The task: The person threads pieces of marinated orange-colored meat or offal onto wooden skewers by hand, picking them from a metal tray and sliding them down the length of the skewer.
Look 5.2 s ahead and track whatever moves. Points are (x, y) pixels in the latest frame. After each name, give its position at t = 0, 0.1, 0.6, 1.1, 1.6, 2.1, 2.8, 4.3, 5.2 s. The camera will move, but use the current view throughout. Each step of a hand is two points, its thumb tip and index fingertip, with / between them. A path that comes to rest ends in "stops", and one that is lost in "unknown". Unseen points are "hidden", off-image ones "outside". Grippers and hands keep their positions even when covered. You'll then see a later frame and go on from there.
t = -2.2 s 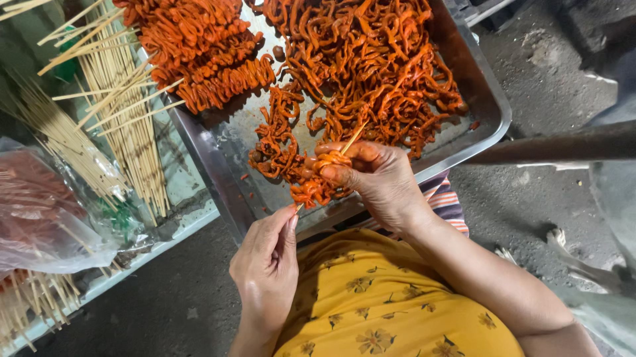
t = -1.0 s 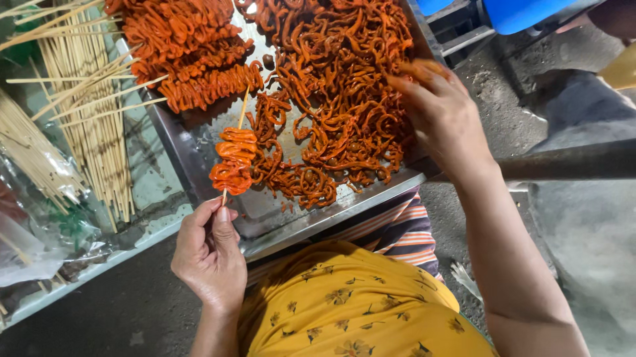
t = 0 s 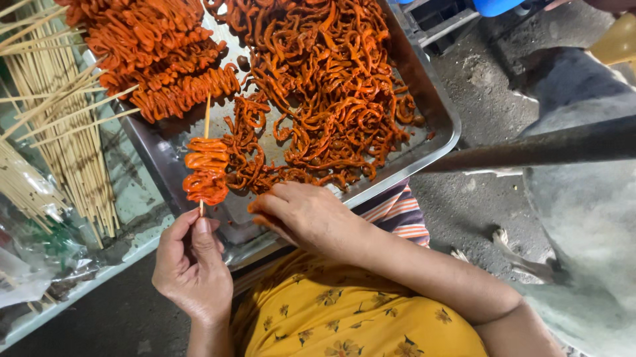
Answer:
wooden skewer with orange offal: (206, 167) (207, 168) (207, 165) (209, 163) (212, 160) (234, 156) (238, 158) (240, 160) (254, 168)
left hand: (201, 220)/(197, 211) (201, 220)/(197, 210) (200, 219)/(195, 210) (201, 217)/(198, 208) (204, 215)/(199, 205) (217, 206)/(211, 200) (217, 208)/(214, 202) (218, 209)/(215, 202) (232, 219)/(229, 211)
right hand: (257, 226)/(254, 207) (255, 225)/(247, 196) (368, 159)/(364, 142) (332, 181)/(333, 168) (334, 165)/(330, 150) (334, 168)/(331, 155) (335, 163)/(335, 151) (348, 148)/(339, 137) (336, 141)/(329, 132)

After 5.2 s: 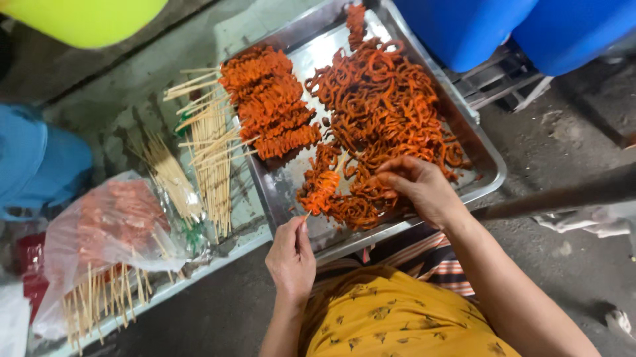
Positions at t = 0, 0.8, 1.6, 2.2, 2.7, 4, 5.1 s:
wooden skewer with orange offal: (321, 190) (322, 193) (320, 193) (321, 192) (330, 197) (343, 206) (344, 206)
long strand of orange offal: (374, 190) (370, 193) (363, 193) (376, 178) (383, 180) (381, 174) (383, 172)
left hand: (302, 225)/(301, 219) (305, 228)/(303, 221) (303, 226)/(300, 218) (304, 227)/(300, 219) (306, 230)/(306, 222) (313, 237)/(310, 227) (316, 236)/(312, 226)
right hand: (383, 176)/(379, 170) (377, 185)/(375, 180) (378, 191)/(361, 184) (383, 187)/(374, 171) (398, 185)/(394, 170) (391, 158)/(383, 156) (389, 159)/(384, 155)

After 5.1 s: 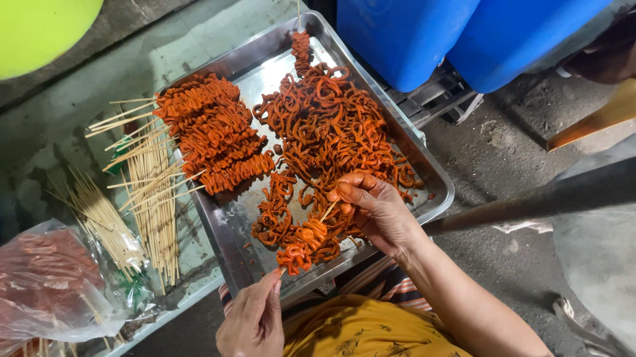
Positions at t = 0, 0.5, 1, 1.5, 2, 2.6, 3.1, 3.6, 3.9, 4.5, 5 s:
long strand of orange offal: (343, 201) (339, 201) (333, 207) (341, 210) (341, 213) (344, 215) (338, 215) (337, 201) (339, 206) (338, 206) (334, 199)
left hand: (278, 280)/(273, 271) (276, 294)/(273, 272) (279, 292)/(276, 276) (282, 290)/(278, 272) (281, 291)/(278, 273) (284, 292)/(283, 275) (289, 283)/(286, 271) (266, 283)/(261, 273) (276, 283)/(271, 277) (275, 281)/(270, 271) (273, 279)/(269, 266)
right hand: (348, 187)/(342, 183) (345, 198)/(345, 190) (348, 197)/(334, 188) (352, 197)/(344, 191) (350, 202)/(343, 201) (352, 203)/(346, 199) (347, 213)/(337, 201) (367, 196)/(365, 191) (356, 188)/(352, 184) (352, 194)/(348, 187) (357, 190)/(339, 181)

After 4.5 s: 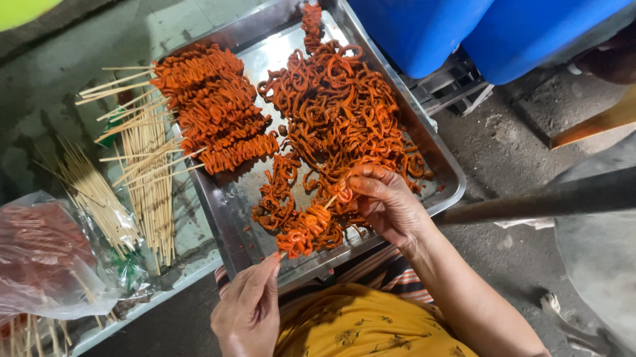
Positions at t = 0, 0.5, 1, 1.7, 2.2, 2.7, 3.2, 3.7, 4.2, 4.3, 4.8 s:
long strand of orange offal: (343, 193) (339, 186) (341, 193) (338, 200) (333, 203) (322, 197) (341, 186) (336, 193) (334, 194) (334, 195) (327, 190)
right hand: (358, 182)/(354, 175) (364, 178)/(344, 168) (361, 179)/(354, 185) (354, 185)/(348, 182) (352, 190)/(342, 190) (337, 222)/(331, 206) (364, 181)/(362, 177) (355, 178)/(350, 172) (354, 180)/(349, 172) (356, 183)/(351, 172) (352, 181)/(334, 173)

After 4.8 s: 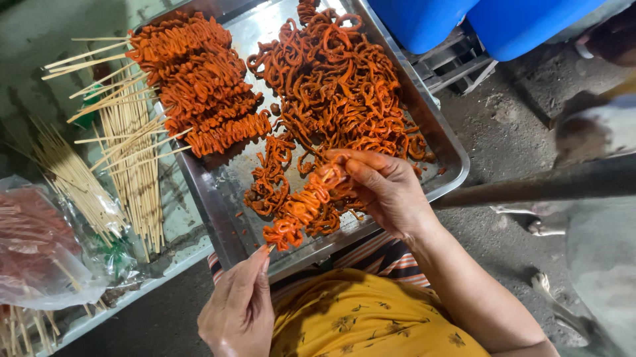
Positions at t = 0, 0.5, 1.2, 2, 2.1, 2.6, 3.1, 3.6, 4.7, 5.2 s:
long strand of orange offal: (330, 177) (328, 184) (320, 183) (325, 179) (325, 180) (326, 181) (327, 179) (325, 181) (321, 201) (311, 195)
right hand: (358, 168)/(338, 158) (356, 171)/(355, 162) (347, 176)/(343, 162) (352, 168)/(340, 158) (349, 174)/(341, 157) (350, 170)/(341, 159) (350, 167)/(343, 156) (346, 175)/(340, 163) (340, 191)/(336, 184) (353, 174)/(353, 157)

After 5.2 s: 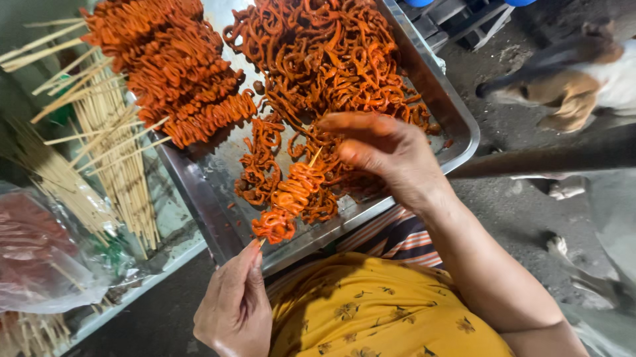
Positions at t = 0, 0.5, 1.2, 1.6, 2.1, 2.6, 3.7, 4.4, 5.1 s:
wooden skewer with orange offal: (288, 200) (302, 204) (298, 205) (298, 203) (296, 204) (298, 204) (294, 206) (277, 195) (298, 198)
long strand of orange offal: (303, 178) (318, 179) (317, 178) (319, 174) (318, 175) (317, 179) (312, 182) (290, 172) (309, 178)
left hand: (256, 253)/(249, 243) (267, 260)/(259, 246) (263, 259)/(256, 246) (262, 265)/(257, 249) (257, 266)/(256, 249) (260, 258)/(257, 245) (258, 260)/(252, 247) (248, 254)/(241, 245) (268, 247)/(262, 238)
right hand: (347, 153)/(346, 132) (347, 141)/(327, 141) (346, 152)/(339, 145) (344, 153)/(338, 144) (345, 154)/(339, 146) (339, 167)/(335, 158) (338, 168)/(324, 160) (337, 190)/(323, 178) (316, 185)/(306, 160)

